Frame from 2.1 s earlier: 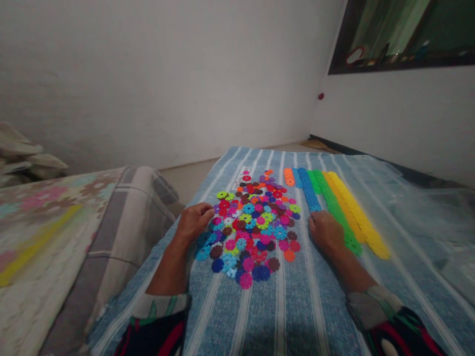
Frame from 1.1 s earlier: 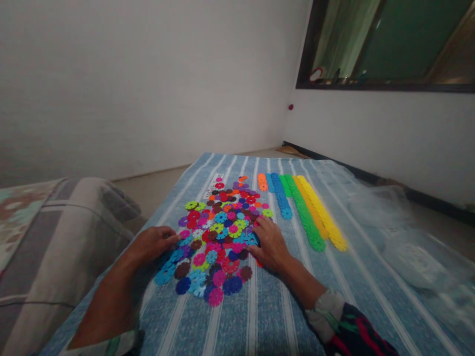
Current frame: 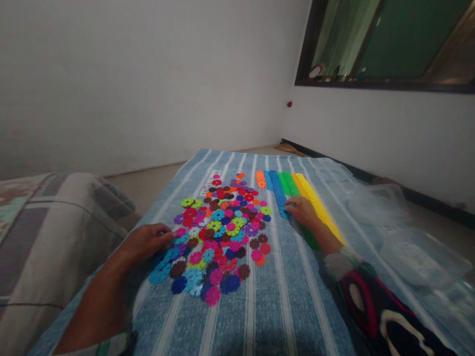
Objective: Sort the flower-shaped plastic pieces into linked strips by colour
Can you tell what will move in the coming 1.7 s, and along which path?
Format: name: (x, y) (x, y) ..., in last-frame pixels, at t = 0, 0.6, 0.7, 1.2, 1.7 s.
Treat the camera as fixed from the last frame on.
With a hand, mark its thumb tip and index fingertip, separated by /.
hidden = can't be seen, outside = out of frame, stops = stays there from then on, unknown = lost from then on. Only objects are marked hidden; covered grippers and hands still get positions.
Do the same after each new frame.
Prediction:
left hand: (176, 235)/(171, 240) (174, 251)/(164, 254) (170, 258)/(161, 259) (166, 269)/(163, 261) (168, 262)/(164, 251)
right hand: (286, 207)/(283, 207) (249, 234)/(246, 239) stops

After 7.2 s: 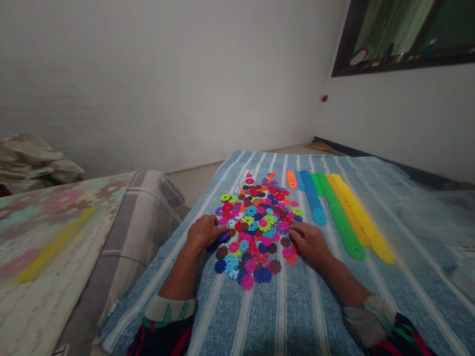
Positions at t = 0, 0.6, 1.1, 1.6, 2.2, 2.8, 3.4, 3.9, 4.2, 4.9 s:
light blue flower piece: hidden (223, 225) (251, 221) (276, 231) (324, 212) stops
left hand: (227, 226)/(219, 230) (222, 221)/(217, 226) (246, 220)/(242, 224) (267, 233)/(265, 239) (254, 223)/(254, 227) (247, 221)/(248, 224) (251, 231)/(252, 227) (251, 230)/(255, 226) (250, 228)/(250, 228) (247, 221)/(246, 226)
right hand: (292, 230)/(287, 233) (291, 230)/(287, 234) (288, 230)/(283, 231) (275, 234)/(270, 235) (326, 210)/(319, 209) (327, 214)/(322, 212) (311, 220)/(305, 218) (307, 221)/(302, 219) (306, 222)/(300, 221) (303, 223)/(297, 223)

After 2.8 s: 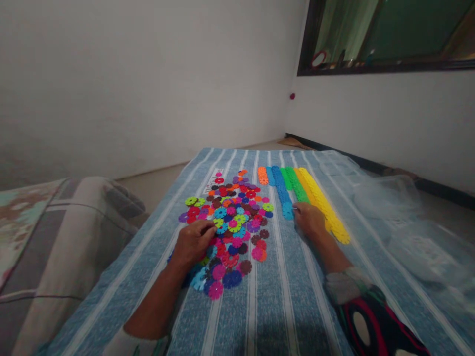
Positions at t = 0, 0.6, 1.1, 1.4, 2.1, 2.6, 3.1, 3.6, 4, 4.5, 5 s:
light blue flower piece: hidden hidden hidden hidden (216, 224) (223, 227) (240, 237) (290, 211) (288, 213) (289, 215) (290, 217)
left hand: (216, 228)/(217, 230) (221, 237)/(223, 233) (221, 236)/(226, 230) (221, 233)/(221, 234) (217, 227)/(216, 232) (216, 220)/(220, 226) (236, 229)/(239, 239) (232, 228)/(231, 239) (231, 230)/(230, 240) (217, 227)/(214, 238) (205, 243)/(204, 245)
right hand: (297, 209)/(292, 207) (282, 216)/(277, 215) (278, 218)/(273, 217) (277, 219)/(272, 219) (275, 221)/(269, 221) (252, 233)/(246, 231) (245, 239)/(242, 237) (296, 210)/(292, 212) (293, 211)/(289, 210) (275, 218)/(271, 218) (265, 229)/(262, 233)

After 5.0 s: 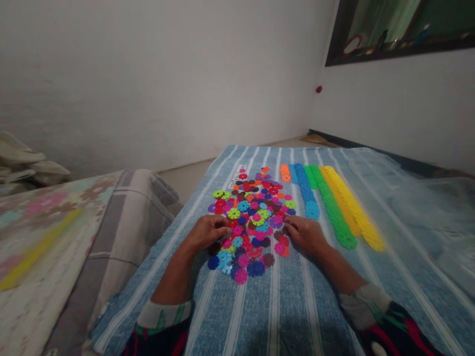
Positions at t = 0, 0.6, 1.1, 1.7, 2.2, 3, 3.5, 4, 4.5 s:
light blue flower piece: (226, 263) (226, 263) (226, 263) (221, 255) (309, 211) (311, 212) (309, 210) (312, 212) (315, 215)
left hand: (230, 231)/(229, 233) (233, 235)/(228, 240) (227, 224)/(228, 230) (230, 223)/(229, 231) (231, 221)/(228, 231) stops
right hand: (286, 224)/(283, 228) (268, 238)/(268, 245) (225, 274)/(217, 253) (225, 254)/(226, 257) (307, 205)/(307, 207) (313, 211)/(311, 210) (307, 214)/(302, 209) (303, 216)/(303, 217) (287, 224)/(285, 227)

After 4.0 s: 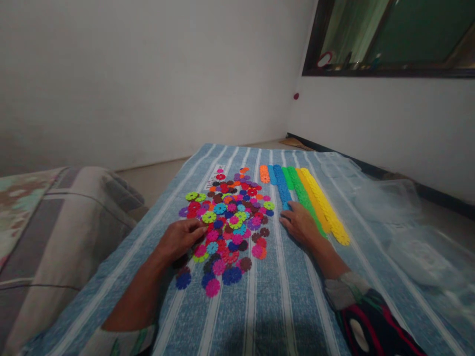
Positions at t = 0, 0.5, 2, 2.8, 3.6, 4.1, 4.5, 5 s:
light blue flower piece: hidden hidden (240, 231) (246, 235) (251, 233) stops
light blue flower piece: (220, 209) (220, 209) (220, 209) (220, 209) (220, 209) (214, 207) (214, 209) (243, 223)
left hand: (207, 229)/(202, 239) (210, 227)/(208, 236) (238, 235)/(238, 228) (243, 237)/(242, 243) (218, 212)/(215, 207) (215, 212)/(213, 209) (215, 212)/(211, 209) (236, 217)/(233, 221)
right hand: (281, 218)/(281, 219) (265, 227)/(264, 230) (258, 233)/(259, 237) (246, 242)/(245, 245) (256, 232)/(253, 236) (256, 233)/(252, 236) (255, 233)/(252, 236) (256, 231)/(250, 233)

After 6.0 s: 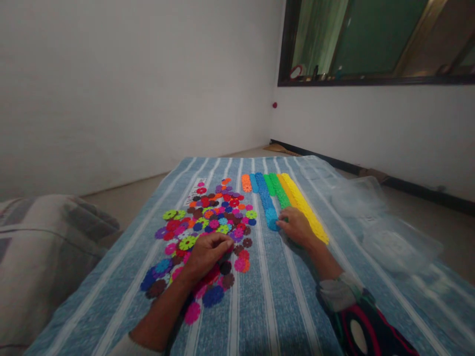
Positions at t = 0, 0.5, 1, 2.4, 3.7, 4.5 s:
left hand: (233, 243)/(232, 247) (234, 244)/(233, 250) (234, 244)/(233, 250) (221, 246)/(222, 251) (245, 272)/(248, 267) (195, 251)/(198, 250)
right hand: (278, 221)/(278, 224) (274, 224)/(278, 224) (270, 227)/(279, 227) (253, 254)/(253, 258) (257, 253)/(256, 261) (258, 254)/(257, 262)

